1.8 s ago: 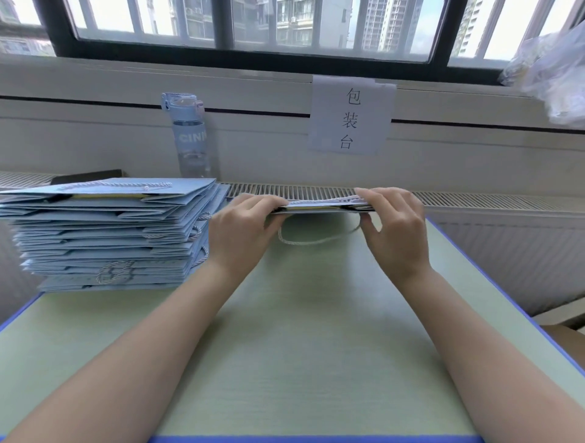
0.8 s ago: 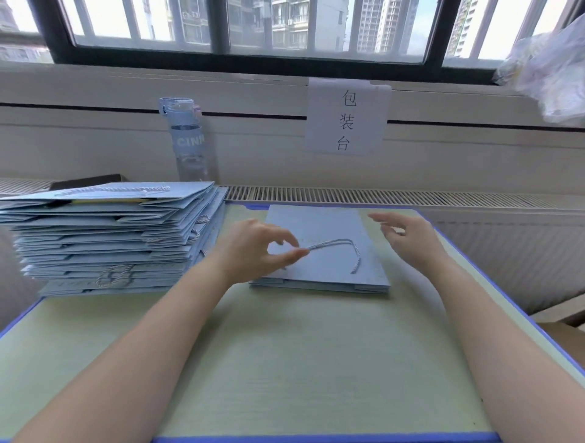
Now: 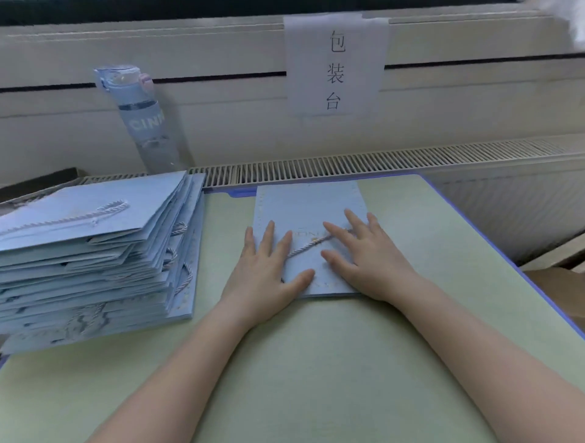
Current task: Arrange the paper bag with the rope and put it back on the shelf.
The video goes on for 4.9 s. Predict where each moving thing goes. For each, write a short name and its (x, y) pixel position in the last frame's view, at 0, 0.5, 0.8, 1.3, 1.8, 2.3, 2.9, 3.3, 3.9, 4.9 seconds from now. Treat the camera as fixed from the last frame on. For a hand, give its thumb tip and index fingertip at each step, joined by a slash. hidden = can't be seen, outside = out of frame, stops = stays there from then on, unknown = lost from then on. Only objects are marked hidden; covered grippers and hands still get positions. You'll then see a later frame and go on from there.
light blue paper bag with rope handles: (311, 237) (304, 223) (291, 190) (96, 149) (94, 220) (114, 216) hidden hidden hidden hidden
large stack of light blue paper bags: (96, 256) (96, 256) (96, 256) (96, 256) (96, 256) (137, 250) (202, 259) (257, 268) (268, 245) (258, 254)
left hand: (310, 268)/(289, 226) (267, 243)/(250, 215) (232, 205)/(221, 174) (1, 152)/(7, 142) (35, 229)/(18, 248) (65, 209)/(67, 237) (157, 223)/(156, 225) (203, 201)/(193, 154) (198, 265)/(174, 257) (172, 230)/(166, 278)
right hand: (324, 251)/(325, 219) (325, 242)/(330, 222) (330, 203)/(358, 183) (148, 162)/(189, 138) (99, 220)/(182, 212) (134, 203)/(192, 233) (172, 226)/(197, 198) (224, 254)/(248, 226) (226, 244)/(254, 216) (253, 194)/(281, 187)

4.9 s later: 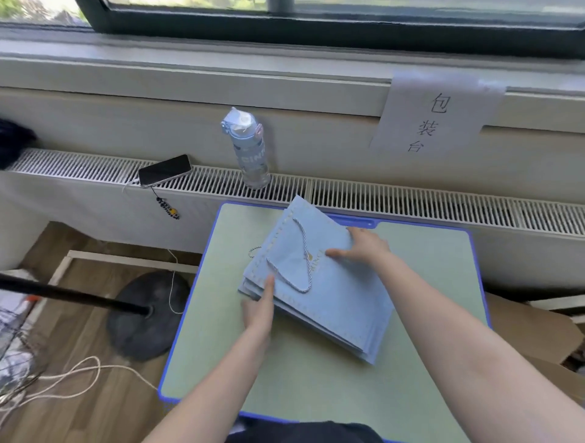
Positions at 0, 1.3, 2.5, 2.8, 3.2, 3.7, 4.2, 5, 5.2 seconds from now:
large stack of light blue paper bags: (318, 279) (303, 303) (301, 237) (300, 237) (298, 239) (301, 241) (303, 249) (306, 300) (306, 303)
left hand: (273, 277)/(263, 295) (272, 275)/(268, 265) (260, 279)/(261, 246) (267, 283)/(263, 240) (259, 260)/(241, 206) (264, 268)/(250, 208) (270, 247)/(262, 223) (279, 267)/(260, 260) (272, 290)/(268, 290)
right hand: (326, 250)/(346, 231) (328, 289)/(332, 280) (334, 262)/(337, 217) (335, 253)/(342, 225) (334, 260)/(337, 228) (330, 255)/(346, 200) (334, 251)/(344, 232) (335, 279)/(341, 281) (335, 282)/(337, 285)

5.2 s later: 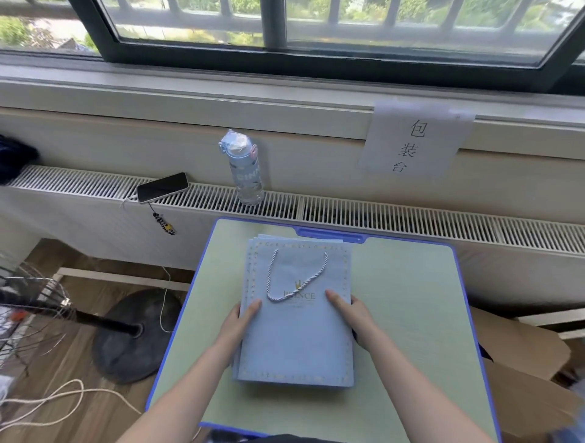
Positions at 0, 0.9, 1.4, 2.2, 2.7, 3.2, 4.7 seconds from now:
large stack of light blue paper bags: (296, 312) (256, 352) outside outside outside outside outside
left hand: (264, 300)/(259, 302) (202, 335)/(216, 340) outside/(116, 435) outside outside unknown
right hand: (324, 293)/(327, 297) (282, 347)/(288, 340) outside outside outside outside outside

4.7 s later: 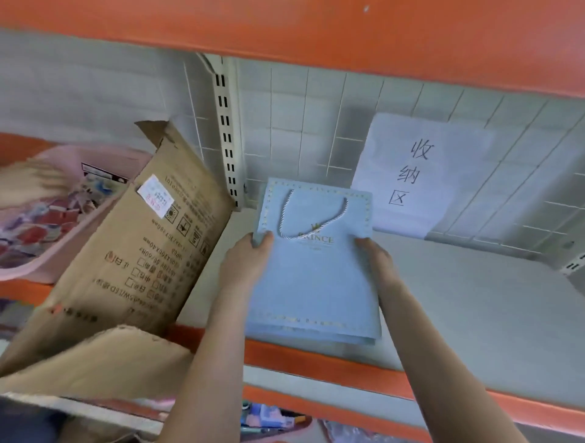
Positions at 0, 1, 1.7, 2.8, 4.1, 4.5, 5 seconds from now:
large stack of light blue paper bags: (315, 263) (271, 258) stops
small stack of light blue paper bags: hidden (310, 235) (413, 297) (428, 301) (428, 301) (428, 301) (416, 296)
small stack of light blue paper bags: hidden hidden hidden (302, 241) (576, 329) (578, 328) (566, 322)
left hand: (266, 228)/(261, 241) (259, 204)/(248, 211) (395, 295)/(366, 260) (261, 210)/(238, 214) (516, 318)/(505, 277) (457, 279)/(456, 253) (414, 337)/(405, 281)
right hand: (356, 243)/(348, 245) (346, 230)/(348, 213) (448, 302)/(458, 289) (330, 243)/(368, 216) (557, 314)/(558, 303) (548, 304)/(556, 283) (414, 274)/(424, 254)

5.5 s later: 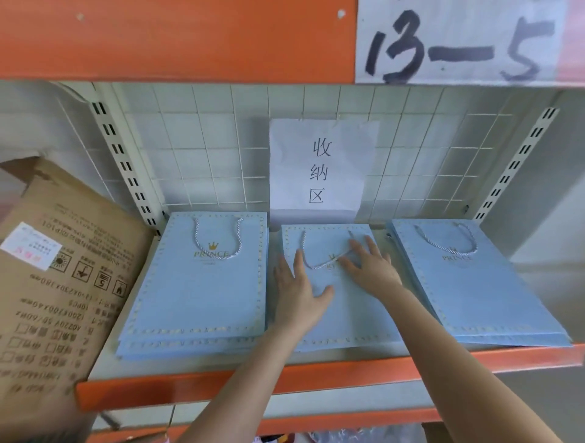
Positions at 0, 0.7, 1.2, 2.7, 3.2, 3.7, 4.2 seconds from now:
left hand: (332, 283)/(295, 248) (182, 263)/(141, 260) (181, 269)/(144, 271) (384, 292)/(370, 258) (384, 292)/(370, 258) (379, 288)/(371, 260) (352, 280)/(352, 260)
right hand: (343, 257)/(351, 238) (257, 256)/(275, 232) (232, 281)/(267, 253) (419, 294)/(436, 270) (419, 295)/(436, 271) (418, 301)/(442, 277) (422, 283)/(439, 267)

